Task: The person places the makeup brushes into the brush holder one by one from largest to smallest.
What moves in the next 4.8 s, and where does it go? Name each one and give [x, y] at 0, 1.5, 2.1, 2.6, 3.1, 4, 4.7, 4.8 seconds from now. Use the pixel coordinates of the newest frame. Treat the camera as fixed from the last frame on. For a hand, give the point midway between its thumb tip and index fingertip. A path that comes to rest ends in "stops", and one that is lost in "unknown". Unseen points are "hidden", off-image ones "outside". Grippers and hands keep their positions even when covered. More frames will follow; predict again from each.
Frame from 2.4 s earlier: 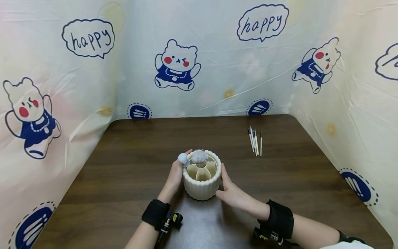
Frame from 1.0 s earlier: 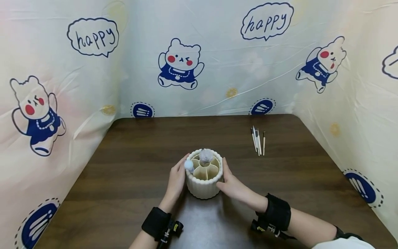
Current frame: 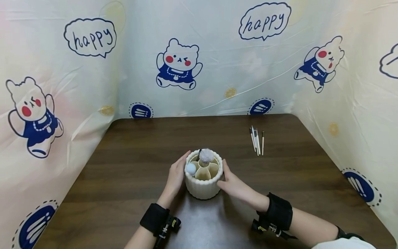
right hand: [216, 170] [216, 169] [215, 173] [215, 171] [230, 129] [252, 108] [252, 128] [252, 131]

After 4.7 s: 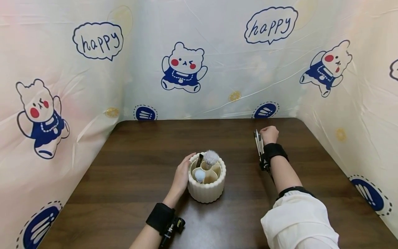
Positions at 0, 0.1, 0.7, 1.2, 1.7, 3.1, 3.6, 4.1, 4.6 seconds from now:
slim makeup brush with long silver ferrule: [260, 145] [260, 145] [260, 145] [260, 145] [260, 143] [264, 101] [244, 98] [221, 130] [218, 142]
right hand: [257, 131] [256, 134] [257, 142] [258, 142] [258, 143] [259, 98] [239, 97] [216, 130] [213, 143]

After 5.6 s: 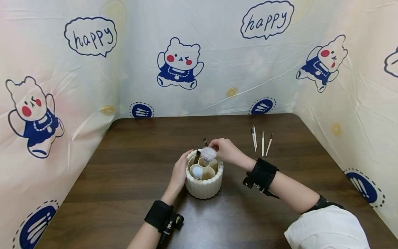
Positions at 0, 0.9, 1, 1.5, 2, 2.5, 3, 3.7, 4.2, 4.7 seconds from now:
slim makeup brush with long silver ferrule: [210, 153] [212, 157] [212, 157] [213, 159] [215, 156] [219, 158] stops
right hand: [205, 153] [204, 156] [204, 156] [204, 155] [206, 153] [209, 137] [222, 126] [247, 119] [259, 125] [260, 135]

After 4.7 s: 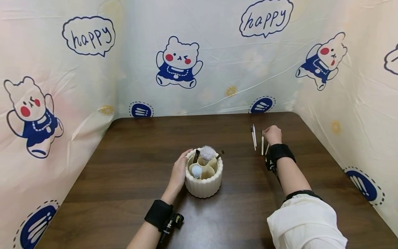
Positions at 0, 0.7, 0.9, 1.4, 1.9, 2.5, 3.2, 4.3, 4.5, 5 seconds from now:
small white makeup brush with brown tip: [262, 143] [261, 142] [261, 142] [261, 141] [261, 141] [264, 126] [252, 118] [219, 117] [211, 122] [208, 131]
right hand: [259, 134] [257, 139] [258, 140] [259, 139] [258, 140] [260, 125] [248, 116] [216, 117] [208, 123] [203, 133]

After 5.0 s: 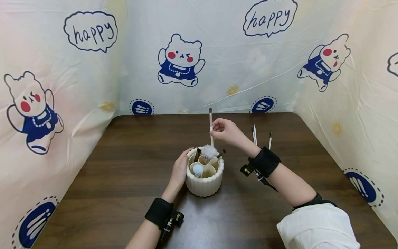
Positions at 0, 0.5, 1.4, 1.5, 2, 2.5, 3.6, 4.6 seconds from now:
small white makeup brush with brown tip: [211, 130] [210, 138] [211, 144] [211, 144] [204, 144] stops
right hand: [205, 132] [206, 141] [207, 150] [208, 150] [208, 151] [217, 151] [214, 161] [216, 158]

